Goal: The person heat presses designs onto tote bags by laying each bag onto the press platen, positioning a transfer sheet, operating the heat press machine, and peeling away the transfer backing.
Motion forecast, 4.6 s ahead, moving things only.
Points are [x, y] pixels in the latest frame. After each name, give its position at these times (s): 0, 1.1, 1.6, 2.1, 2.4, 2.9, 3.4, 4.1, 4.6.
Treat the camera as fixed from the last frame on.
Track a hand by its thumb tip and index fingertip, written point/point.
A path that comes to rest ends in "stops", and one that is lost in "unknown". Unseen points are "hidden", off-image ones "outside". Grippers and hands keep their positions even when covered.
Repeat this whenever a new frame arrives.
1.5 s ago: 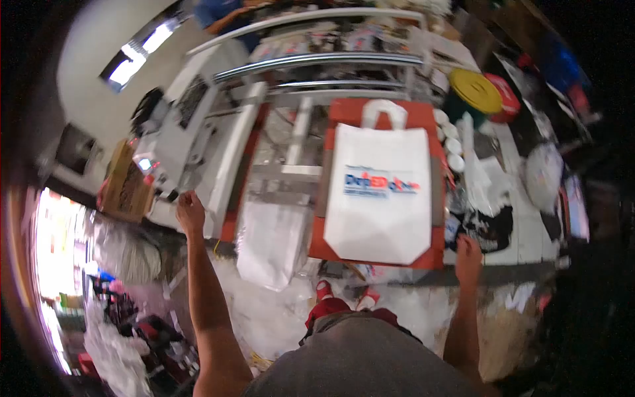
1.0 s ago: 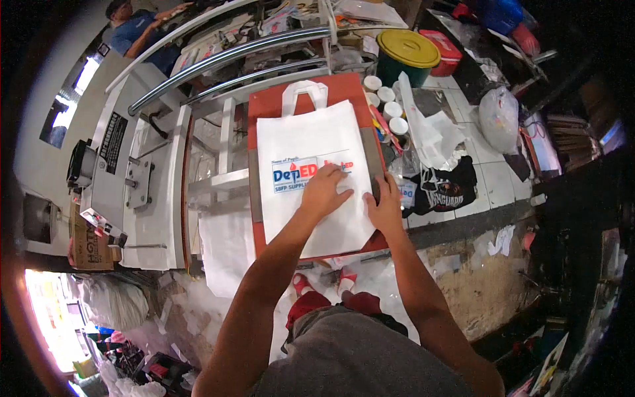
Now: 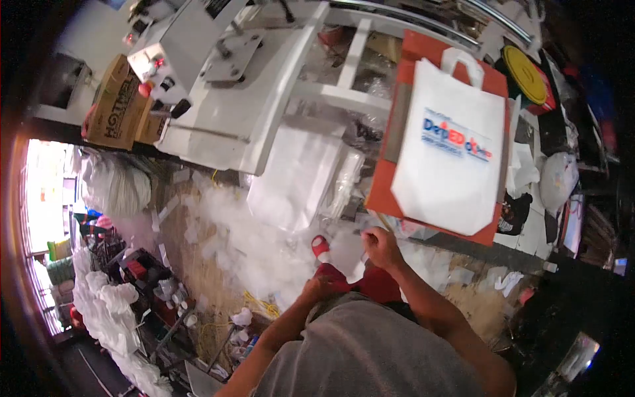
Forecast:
white tote bag: [296, 177] [295, 181] [290, 216] [322, 183] [490, 81] [453, 146] [455, 149] [447, 142] [453, 144]
left hand: [335, 282]/[331, 281] [257, 199]/[252, 200] [265, 253]/[267, 248] [195, 153]/[187, 127] [334, 66]/[317, 6] [406, 174]/[405, 149] [408, 171]/[409, 148] [451, 179]/[455, 153] [452, 179]/[456, 152]
right hand: [364, 234]/[367, 232] [363, 269]/[367, 269] [331, 226]/[340, 221] [441, 197]/[441, 182] [605, 222]/[616, 216] [495, 202]/[499, 191] [494, 202]/[500, 191] [450, 68]/[458, 69] [479, 77]/[479, 71]

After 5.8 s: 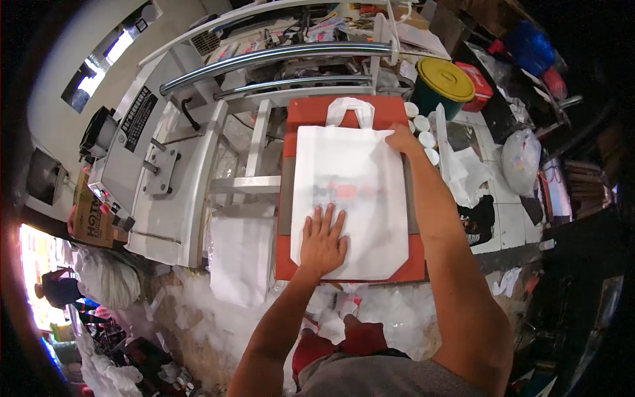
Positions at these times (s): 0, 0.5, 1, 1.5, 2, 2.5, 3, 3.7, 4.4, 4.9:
translucent logo transfer sheet: hidden hidden hidden hidden [335, 277] [333, 266] [320, 347] [354, 194] [354, 192] [347, 198]
left hand: [344, 235]/[342, 210] [314, 237]/[304, 214] [293, 249]/[285, 232] [295, 251]/[291, 240] [259, 365]/[257, 362] [262, 377]/[259, 374] [318, 336]/[319, 321] [312, 189]/[305, 178] [316, 218]/[313, 199] [288, 223]/[283, 206]
right hand: [389, 136]/[390, 126] [391, 138]/[392, 128] [406, 189]/[412, 168] [391, 241]/[397, 218] [352, 283]/[361, 276] [355, 269]/[361, 265] [330, 329]/[331, 323] [387, 216]/[393, 199] [385, 219]/[390, 201] [407, 218]/[415, 201]

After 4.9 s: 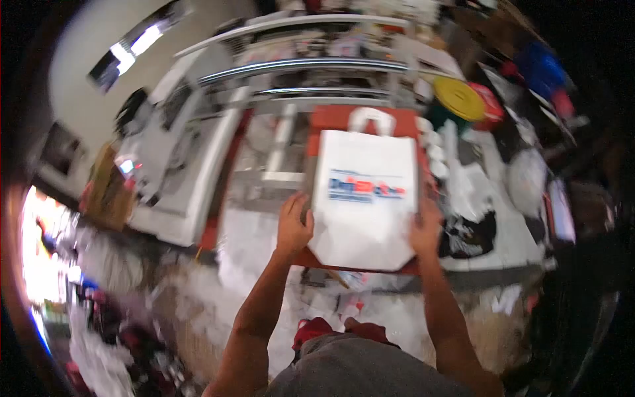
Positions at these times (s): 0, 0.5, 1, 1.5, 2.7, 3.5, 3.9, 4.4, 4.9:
white sliding heat press head: [174, 151] [182, 151] [211, 148] [282, 151] [330, 153] stops
translucent logo transfer sheet: hidden hidden hidden [186, 185] [186, 185] [164, 174] hidden hidden hidden
white tote bag: [246, 248] [246, 248] [246, 248] [246, 248] [246, 248] [246, 248] [246, 248] [261, 262] [257, 263]
left hand: [309, 210]/[306, 194] [160, 189]/[155, 189] [190, 204]/[182, 199] [216, 324]/[216, 322] [166, 226]/[166, 222] [149, 172]/[150, 173] [196, 280]/[197, 280] [190, 308]/[191, 309] [219, 288]/[215, 278]
right hand: [413, 213]/[421, 198] [464, 283]/[468, 281] [383, 227]/[385, 219] [219, 225]/[226, 211] [211, 231]/[212, 224] [210, 240]/[213, 233] [263, 280]/[267, 279] [273, 282]/[282, 287] [266, 286]/[277, 288]

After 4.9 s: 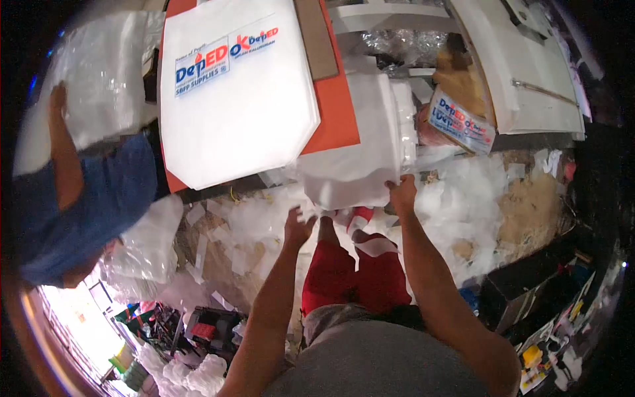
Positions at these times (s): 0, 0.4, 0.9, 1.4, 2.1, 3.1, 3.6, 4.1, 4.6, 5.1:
white tote bag: [355, 154] [361, 149] [368, 197] hidden [224, 69] [232, 69] stops
translucent logo transfer sheet: [461, 122] [461, 122] [461, 122] [461, 122] [461, 122] [461, 122] [448, 115] [441, 112] [267, 55] [224, 52]
left hand: [316, 215]/[299, 203] [315, 190]/[299, 184] [310, 239]/[295, 203] unknown
right hand: [386, 180]/[402, 177] [406, 176]/[410, 176] [428, 195]/[431, 171] unknown

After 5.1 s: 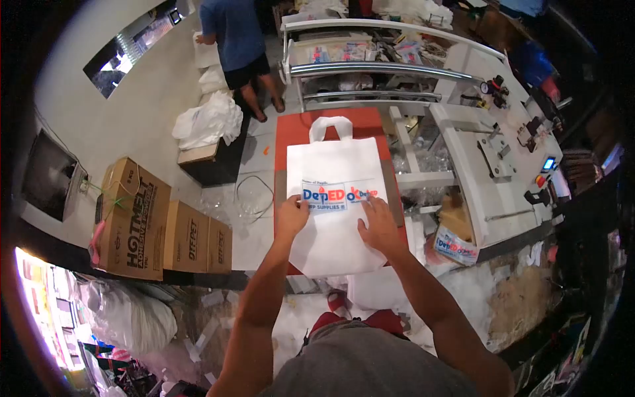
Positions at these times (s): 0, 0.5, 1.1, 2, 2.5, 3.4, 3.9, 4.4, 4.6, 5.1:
white sliding heat press head: [498, 159] [498, 159] [498, 159] [506, 157] [476, 161] [371, 164] [357, 143] stops
translucent logo transfer sheet: hidden hidden hidden hidden hidden [501, 180] [501, 180] [498, 180] [495, 180] [427, 180]
left hand: [306, 199]/[301, 195] [304, 220]/[300, 202] [303, 219]/[300, 202] [273, 322]/[271, 321] [346, 312]/[339, 313] [403, 217]/[395, 212] [501, 232]/[503, 229] [521, 188]/[518, 182] [516, 182]/[513, 181] [450, 196]/[442, 197]
right hand: [362, 218]/[365, 200] [360, 220]/[365, 201] [361, 220]/[365, 203] [518, 192]/[525, 187] [504, 249]/[511, 238] [489, 336]/[491, 332] [497, 321]/[496, 323] [508, 307]/[508, 306] [522, 285]/[520, 287] [522, 273]/[521, 276]

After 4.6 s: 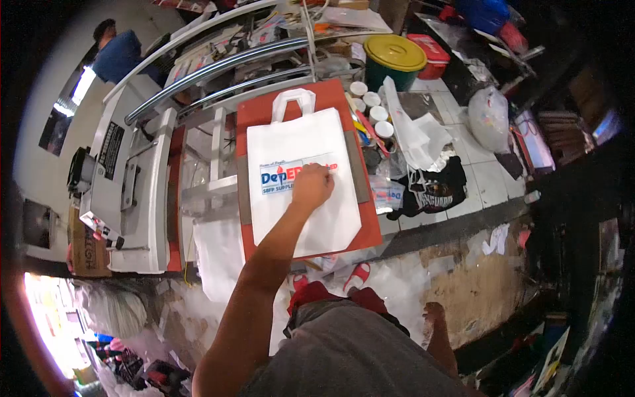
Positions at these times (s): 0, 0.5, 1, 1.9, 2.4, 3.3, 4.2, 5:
white sliding heat press head: [126, 184] [126, 184] [126, 198] [143, 228] stops
translucent logo transfer sheet: [298, 176] [176, 202] hidden hidden hidden hidden hidden hidden
white tote bag: [220, 258] [220, 258] [220, 258] [220, 256] [219, 261] [175, 201] [295, 184] [299, 182]
left hand: [330, 176]/[325, 174] [144, 228]/[144, 229] [117, 237]/[113, 241] [215, 277]/[207, 276] [216, 290]/[213, 288] [92, 234]/[72, 206] [254, 216]/[249, 202] [270, 155]/[262, 138]
right hand: [426, 302]/[424, 303] [434, 283]/[433, 286] [426, 280]/[427, 278] [419, 315]/[419, 315] [358, 297]/[362, 294] [242, 176]/[230, 138] [350, 191]/[349, 181] [310, 150]/[315, 129]

